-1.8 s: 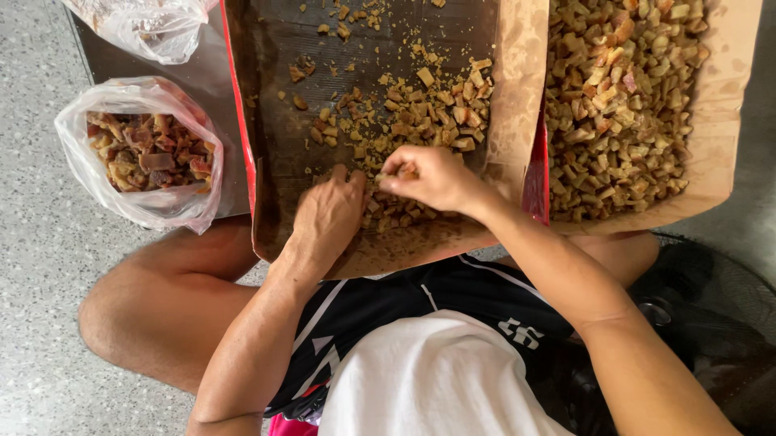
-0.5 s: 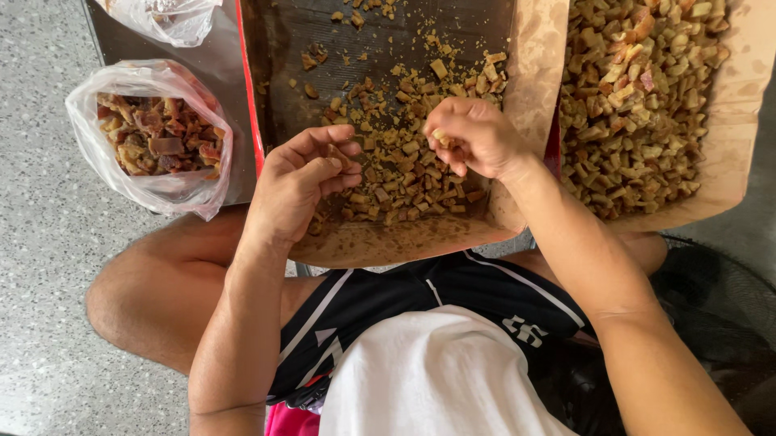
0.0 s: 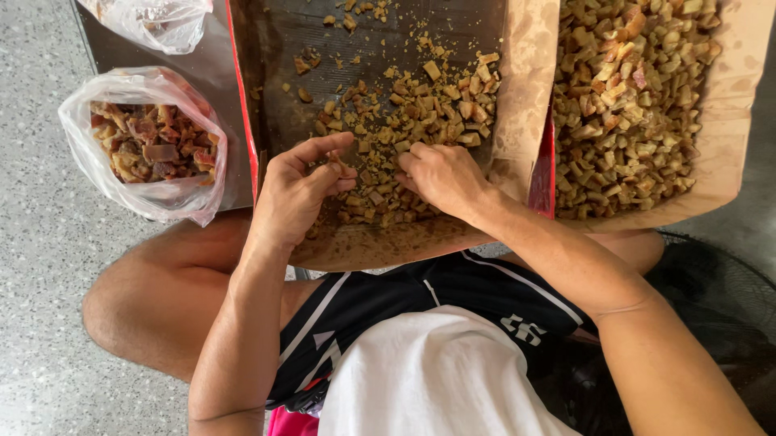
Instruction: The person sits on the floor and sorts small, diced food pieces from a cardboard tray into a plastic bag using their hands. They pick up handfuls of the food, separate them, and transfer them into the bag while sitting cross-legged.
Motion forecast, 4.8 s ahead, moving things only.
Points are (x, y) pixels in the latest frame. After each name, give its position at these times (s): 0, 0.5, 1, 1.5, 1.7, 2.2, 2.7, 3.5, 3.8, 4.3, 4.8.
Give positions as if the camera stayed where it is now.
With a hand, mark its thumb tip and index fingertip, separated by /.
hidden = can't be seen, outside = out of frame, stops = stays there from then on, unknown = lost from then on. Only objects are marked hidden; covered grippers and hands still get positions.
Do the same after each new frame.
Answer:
handful of diced golden food pieces: (431, 152) (428, 166) (425, 178) (405, 185) (401, 193) (659, 83) hidden hidden hidden hidden hidden
left hand: (336, 164)/(348, 138) (356, 172)/(360, 152) (359, 179)/(366, 156) (380, 195)/(385, 167) (392, 195)/(389, 170) (346, 167)/(344, 157) (341, 172)/(340, 162) (339, 167)/(337, 159) (337, 168)/(335, 161) (334, 166)/(335, 157) (337, 164)/(337, 154)
right hand: (403, 173)/(411, 163) (398, 171)/(406, 155) (418, 163)/(391, 163) (406, 147)/(374, 171) (398, 155)/(372, 175) (624, 70)/(630, 59) (411, 120)/(437, 74) (426, 100)/(420, 71) (382, 180)/(367, 140) (438, 136)/(429, 125) (417, 119)/(420, 112)

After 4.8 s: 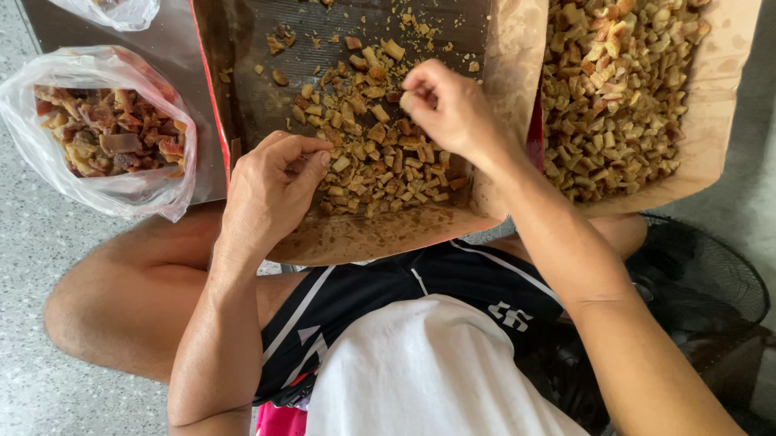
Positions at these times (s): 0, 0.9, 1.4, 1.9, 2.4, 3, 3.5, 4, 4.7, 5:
handful of diced golden food pieces: hidden hidden hidden (423, 107) (437, 91) (460, 64) hidden hidden (426, 102) (404, 147)
left hand: (325, 155)/(325, 145) (347, 169)/(346, 161) (348, 172)/(349, 163) (347, 168)/(346, 160) (341, 166)/(340, 157) (351, 120)/(340, 110) (298, 94)/(300, 84) (323, 113)/(310, 113) (319, 128)/(310, 131) (346, 137)/(365, 126)
right hand: (409, 105)/(412, 97) (423, 122)/(424, 129) (411, 151)/(415, 122) (422, 107)/(427, 107) (393, 106)/(401, 82) (470, 36)/(442, 49) (376, 43)/(377, 38) (375, 93)/(386, 83) (415, 91)/(402, 87) (413, 112)/(389, 119)

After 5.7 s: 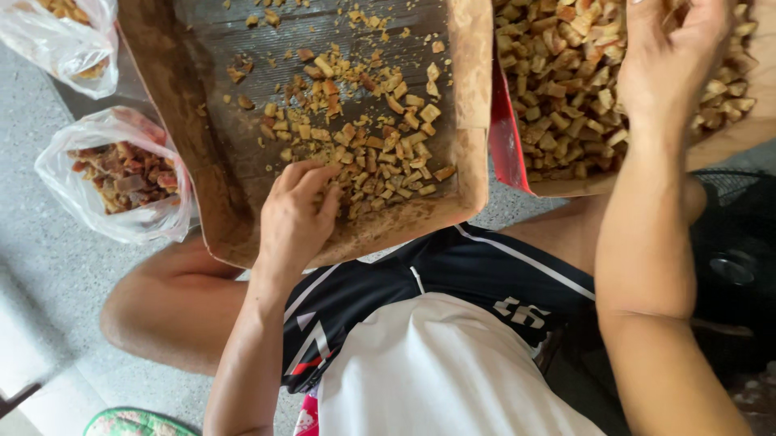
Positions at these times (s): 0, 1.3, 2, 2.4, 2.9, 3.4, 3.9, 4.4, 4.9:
left hand: (334, 188)/(334, 165) (291, 166)/(285, 153) (279, 164)/(289, 156) (278, 164)/(289, 156) (276, 166)/(289, 159) (278, 165)/(287, 157) (278, 165)/(288, 157) (290, 172)/(289, 165) (305, 173)/(296, 177)
right hand: (634, 0)/outside (373, 108)/(382, 102) (368, 31)/(354, 44) (335, 68)/(341, 42) (355, 52)/(352, 49) (353, 73)/(355, 51) (329, 58)/(332, 48) (347, 79)/(349, 61) (339, 109)/(343, 115)

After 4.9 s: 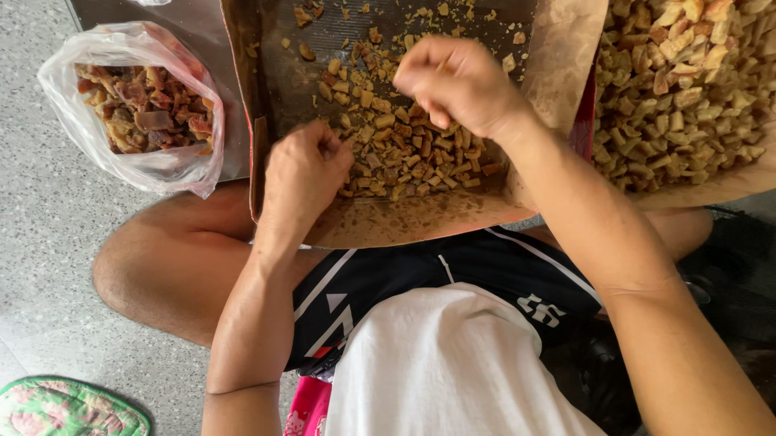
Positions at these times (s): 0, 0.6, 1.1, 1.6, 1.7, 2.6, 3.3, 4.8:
handful of diced golden food pieces: hidden (462, 81) hidden hidden hidden hidden (538, 126) (501, 136)
left hand: (344, 145)/(332, 148) (362, 145)/(351, 141) (376, 133)/(375, 126) (320, 94)/(350, 87) (333, 80)/(360, 84) (387, 104)/(386, 135) (405, 167)/(393, 156) (416, 134)/(415, 132)
right hand: (405, 83)/(407, 90) (471, 58)/(453, 64) (420, 114)/(425, 109) (398, 133)/(398, 99) (397, 134)/(391, 110) (403, 139)/(405, 119) (553, 89)/(530, 103) (523, 105)/(506, 111)

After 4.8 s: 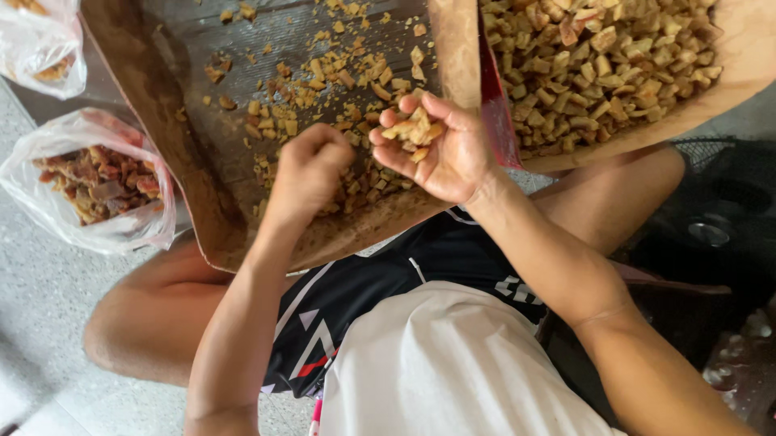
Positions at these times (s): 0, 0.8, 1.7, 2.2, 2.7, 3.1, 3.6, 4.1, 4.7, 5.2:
left hand: (344, 148)/(347, 145) (344, 132)/(393, 147) (380, 200)/(385, 177) (353, 143)/(346, 129) (357, 134)/(345, 128) (328, 126)/(340, 117) (385, 135)/(371, 124) (363, 137)/(359, 129) (350, 79)/(340, 71) (399, 118)/(388, 97)
right hand: (428, 96)/(409, 107) (454, 110)/(429, 110) (597, 3)/outside (443, 108)/(437, 89) (424, 82)/(423, 75) (406, 121)/(418, 106) (415, 74)/(408, 60) (383, 76)/(397, 65) (406, 79)/(407, 81) (413, 113)/(418, 115)

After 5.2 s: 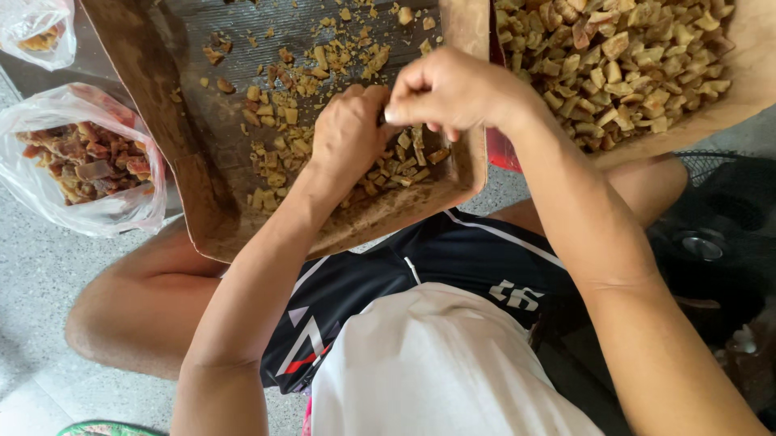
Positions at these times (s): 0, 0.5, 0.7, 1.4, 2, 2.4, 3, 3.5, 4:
handful of diced golden food pieces: hidden hidden hidden hidden hidden (406, 99) (381, 115) (363, 127) (308, 163)
small bunch of diced brown food pieces: hidden hidden hidden (272, 165) (301, 156) (317, 151) (283, 173) (286, 167) (292, 167)
left hand: (391, 120)/(380, 98) (366, 88)/(347, 79) (360, 78)/(340, 73) (252, 115)/(274, 135) (315, 158)/(315, 145) (320, 154)/(311, 157) (273, 157)/(287, 139) (235, 144)/(277, 117) (196, 194)/(275, 132)
right hand: (404, 115)/(409, 118) (418, 119)/(421, 114) (412, 113)/(411, 115) (373, 117)/(379, 118) (377, 161)/(392, 148) (395, 97)/(397, 103) (374, 135)/(375, 116) (382, 100)/(343, 99) (332, 128)/(305, 135)

